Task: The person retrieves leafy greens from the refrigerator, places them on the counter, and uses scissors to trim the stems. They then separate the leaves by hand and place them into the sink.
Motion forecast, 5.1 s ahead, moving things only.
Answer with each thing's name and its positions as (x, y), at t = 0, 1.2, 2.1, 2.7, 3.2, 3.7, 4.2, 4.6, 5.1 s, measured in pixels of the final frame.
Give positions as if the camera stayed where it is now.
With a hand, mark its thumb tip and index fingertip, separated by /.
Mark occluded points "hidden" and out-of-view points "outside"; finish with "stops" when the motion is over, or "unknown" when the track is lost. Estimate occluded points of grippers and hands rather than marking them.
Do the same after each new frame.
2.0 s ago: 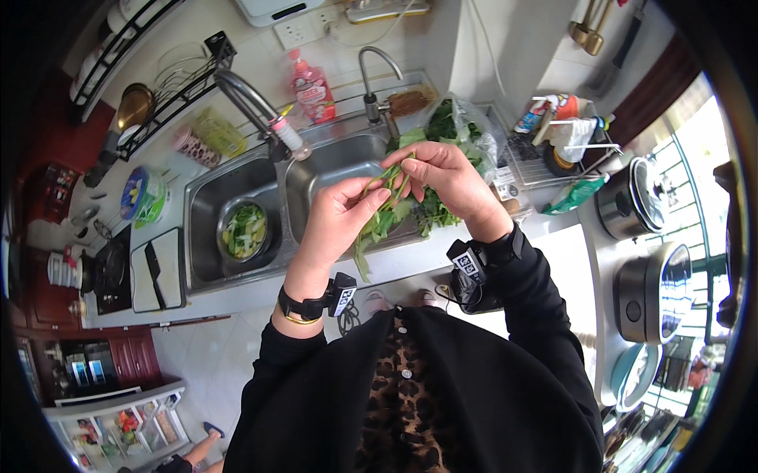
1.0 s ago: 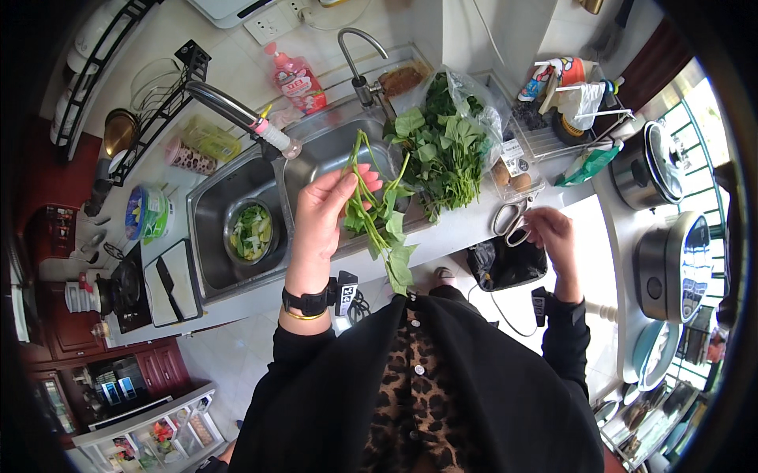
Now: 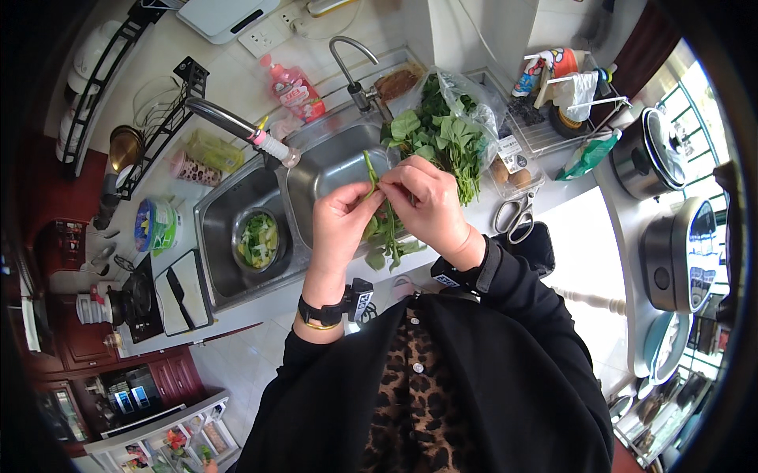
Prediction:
leafy green sprig: (383, 213) (388, 215) (492, 247) (567, 261) (573, 261) (583, 254) (567, 265) (568, 247) (562, 242)
left hand: (380, 193)/(381, 186) (370, 189)/(385, 182) (498, 218)/(505, 219) (577, 233)/(580, 244) (582, 226)/(584, 222) (582, 253)/(578, 247) (572, 244)/(572, 244) (567, 210)/(568, 223) (554, 210)/(560, 219)
right hand: (386, 186)/(390, 183) (471, 167)/(462, 151) (529, 203)/(525, 204) (601, 228)/(597, 228) (612, 236)/(607, 238) (602, 238)/(603, 244) (592, 227)/(590, 233) (611, 214)/(608, 225) (607, 205)/(604, 221)

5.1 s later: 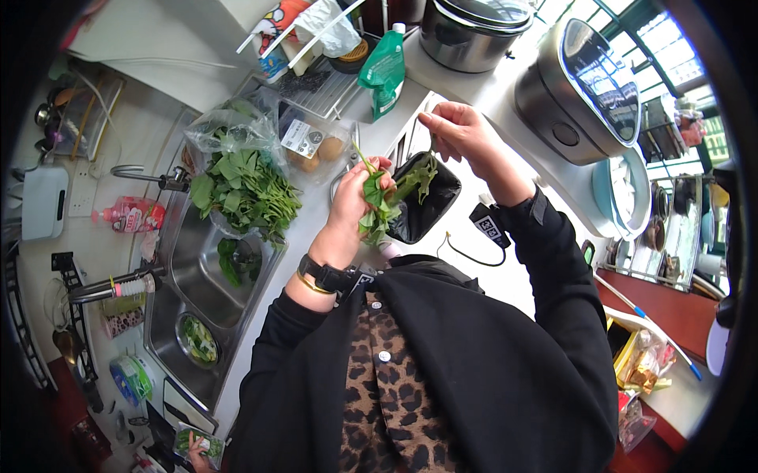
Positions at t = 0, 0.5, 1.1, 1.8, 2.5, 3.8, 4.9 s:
leafy green sprig: (397, 189) (438, 194) (455, 209) (433, 207) (415, 206) (357, 199) (367, 201)
left hand: (372, 161)/(386, 164) (360, 159)/(374, 168) (362, 174)/(374, 182) (217, 235)/(230, 234) (349, 193)/(362, 186) (349, 189)/(356, 189) (348, 192)/(352, 196)
right hand: (419, 115)/(431, 133) (433, 107)/(430, 112) (381, 177)/(384, 175) (415, 178)/(417, 177) (421, 83)/(400, 97) (346, 132)/(362, 144) (353, 127)/(369, 142)

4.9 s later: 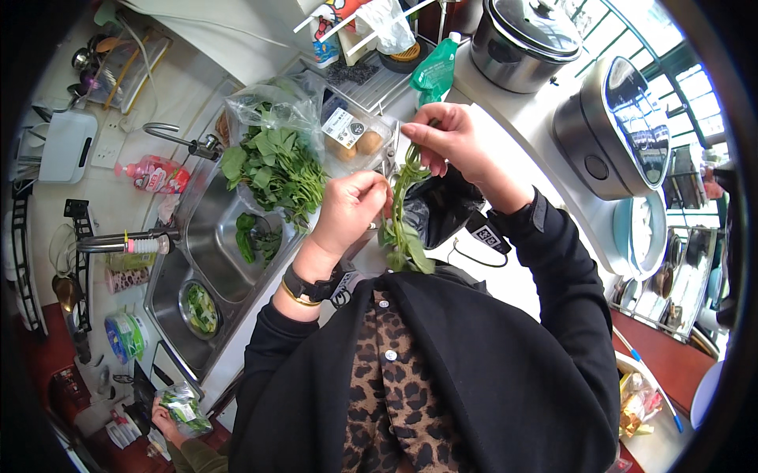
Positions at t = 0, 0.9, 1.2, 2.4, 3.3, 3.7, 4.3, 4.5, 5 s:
leafy green sprig: (403, 199) (374, 200) (353, 178) (248, 260) (224, 264) (261, 267) hidden hidden hidden
leafy green sprig: hidden hidden hidden hidden hidden hidden hidden (320, 185) (237, 121)
left hand: (384, 187)/(387, 192) (359, 198)/(371, 206) (338, 176)/(347, 182) (243, 256)/(260, 262) (225, 270)/(236, 274) (230, 247)/(238, 251) (234, 229)/(240, 228) (279, 216)/(285, 204) (308, 215)/(309, 191)
right hand: (403, 125)/(415, 142) (387, 116)/(397, 130) (383, 124)/(393, 139) (232, 190)/(243, 198) (206, 225)/(214, 228) (277, 257)/(280, 254) (384, 199)/(388, 196) (334, 189)/(342, 184) (271, 98)/(276, 100)

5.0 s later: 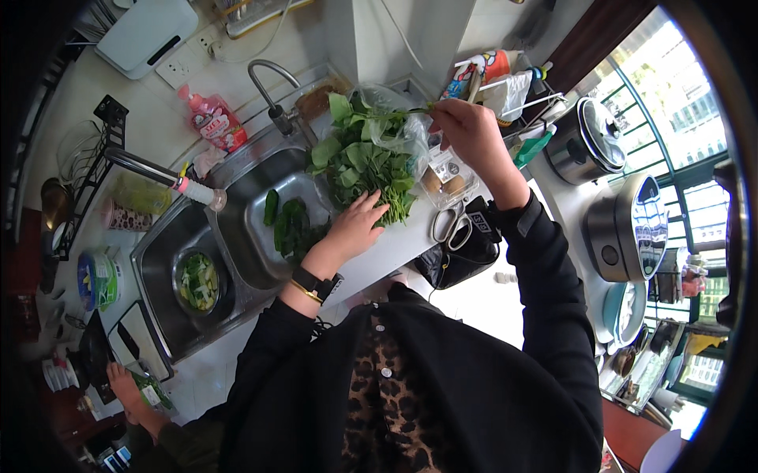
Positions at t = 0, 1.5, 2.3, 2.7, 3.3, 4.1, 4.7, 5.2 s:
leafy green sprig: (385, 115) (392, 305) (505, 284) (503, 287) (495, 288) (508, 266) (479, 284) (286, 235)
left hand: (378, 227)/(385, 205) (398, 282)/(398, 278) (537, 265)/(534, 262) (534, 275)/(530, 272) (528, 261)/(522, 258) (515, 254)/(517, 250) (498, 250)/(499, 257) (281, 223)/(280, 214)
right hand: (434, 116)/(431, 118) (414, 276)/(405, 269) (541, 270)/(540, 275) (539, 277)/(538, 280) (532, 270)/(524, 246) (545, 257)/(543, 254) (520, 264)/(521, 264) (495, 238)/(494, 238)

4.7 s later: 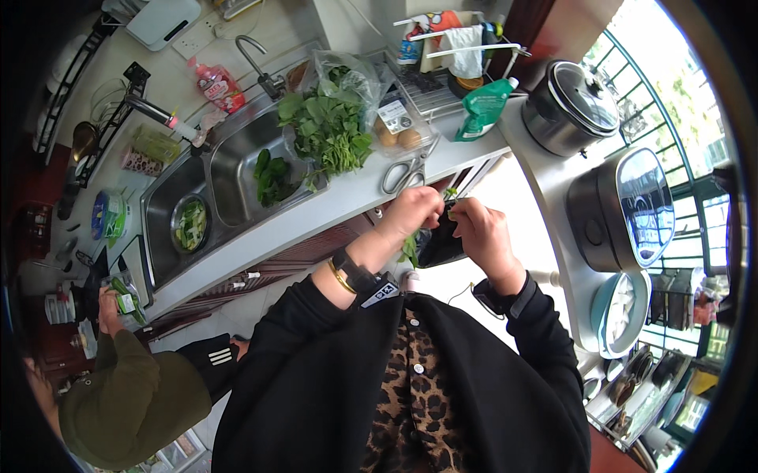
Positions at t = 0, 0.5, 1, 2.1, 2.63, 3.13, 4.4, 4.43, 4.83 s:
leafy green sprig: (417, 234) (252, 176) (262, 193) hidden hidden hidden hidden hidden hidden
leafy green sprig: hidden hidden hidden (337, 109) (334, 53) (312, 103) (302, 123) (301, 122) (280, 134)
left hand: (437, 197)/(441, 207) (249, 163)/(251, 157) (231, 186)/(232, 182) (338, 189)/(345, 166) (337, 188)/(341, 172) (276, 110)/(279, 97) (280, 93)/(281, 95) (280, 92)/(280, 96) (271, 106)/(282, 105)
right hand: (459, 213)/(459, 212) (465, 208)/(465, 208) (470, 207)/(474, 206) (378, 107)/(378, 110) (390, 17)/(384, 27) (340, 44)/(336, 57) (291, 84)/(288, 83) (290, 84)/(286, 84) (277, 73)/(274, 78)

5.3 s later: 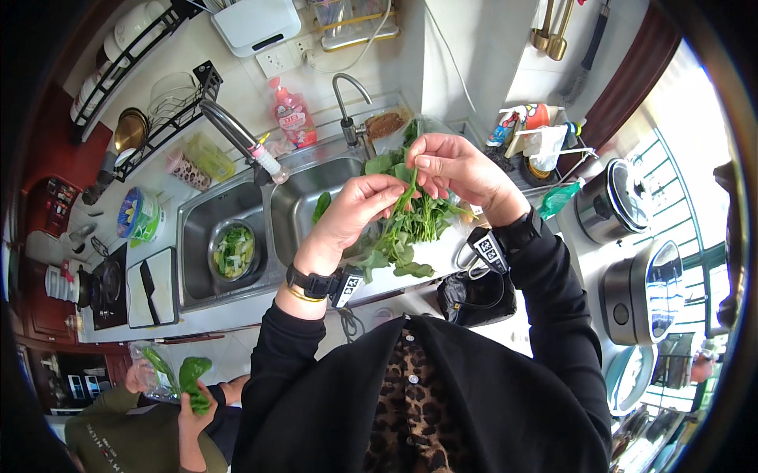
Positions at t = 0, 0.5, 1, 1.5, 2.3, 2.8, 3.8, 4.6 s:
leafy green sprig: (397, 219) (414, 256) (387, 245) (373, 240) (402, 259) (388, 255) (389, 238) (454, 250)
left hand: (398, 190)/(412, 191) (411, 214)/(406, 215) (370, 207)/(378, 215) (360, 213)/(361, 216) (399, 227)/(396, 230) (386, 222)/(380, 225) (322, 207)/(327, 210) (301, 207)/(304, 215)
right hand: (418, 158)/(414, 164) (427, 161)/(425, 165) (398, 165)/(398, 169) (365, 175)/(370, 179) (393, 187)/(403, 189) (380, 184)/(390, 187) (434, 175)/(435, 179) (510, 200)/(510, 206)

